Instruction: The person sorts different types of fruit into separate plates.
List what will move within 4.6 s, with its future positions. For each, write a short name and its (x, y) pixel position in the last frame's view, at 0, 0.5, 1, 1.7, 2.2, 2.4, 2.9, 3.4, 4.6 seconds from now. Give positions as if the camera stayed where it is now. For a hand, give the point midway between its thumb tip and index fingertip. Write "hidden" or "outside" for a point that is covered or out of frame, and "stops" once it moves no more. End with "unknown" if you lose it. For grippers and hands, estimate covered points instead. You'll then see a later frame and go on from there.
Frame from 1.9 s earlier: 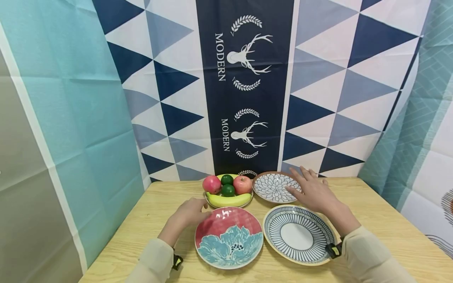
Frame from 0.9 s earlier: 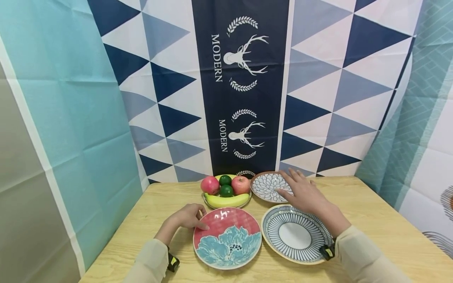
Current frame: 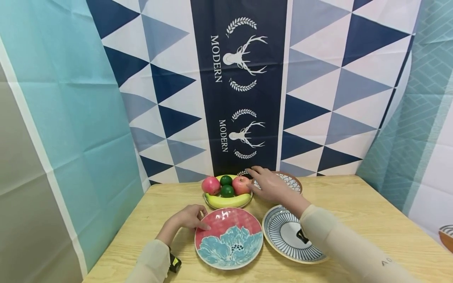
right hand: (254, 178) (239, 181) (229, 184) (227, 189) stops

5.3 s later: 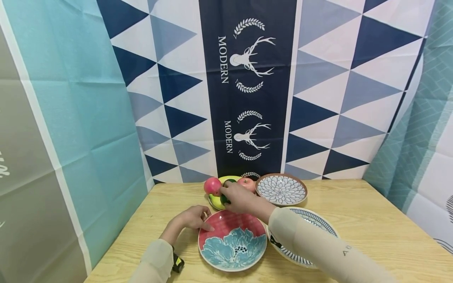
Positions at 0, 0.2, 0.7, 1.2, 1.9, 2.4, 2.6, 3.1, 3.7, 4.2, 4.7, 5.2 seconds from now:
dark green avocado: (226, 198) (228, 203) (232, 213) (232, 217) (233, 219) (232, 219) (229, 223) (238, 218) stops
right hand: (230, 200) (232, 204) (236, 217) (236, 221) (235, 221) (232, 217) (232, 217) (232, 210) (230, 199) (231, 192) (230, 185) (229, 184)

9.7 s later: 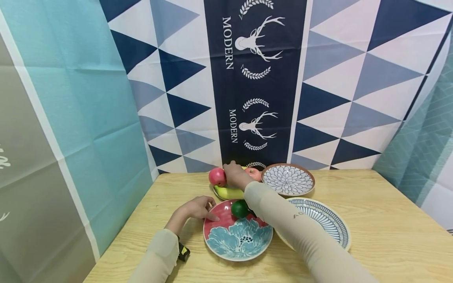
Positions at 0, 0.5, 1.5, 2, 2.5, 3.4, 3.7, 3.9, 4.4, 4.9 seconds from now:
dark green avocado: hidden hidden hidden (229, 179) (229, 187) (229, 219) (229, 224) (230, 227) stops
right hand: (233, 177) (231, 178) (235, 180) (236, 180) (235, 190) (236, 221) (236, 228) (237, 231) (238, 234) (233, 238)

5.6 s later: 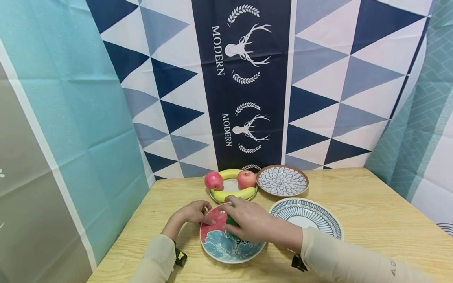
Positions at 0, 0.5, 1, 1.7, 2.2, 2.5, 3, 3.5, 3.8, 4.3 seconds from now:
right hand: (228, 220) (238, 202) (247, 196) (261, 180) (280, 174) (292, 175) (304, 181) (310, 192) (314, 196) (315, 202)

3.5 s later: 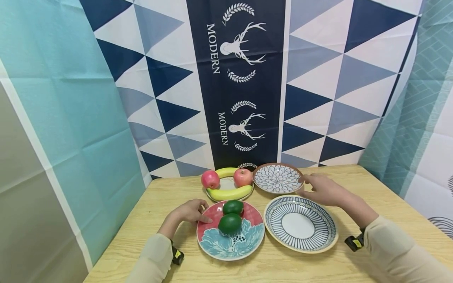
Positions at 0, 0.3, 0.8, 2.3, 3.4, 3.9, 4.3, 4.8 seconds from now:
right hand: (306, 189) (309, 193) (310, 199) (315, 205) stops

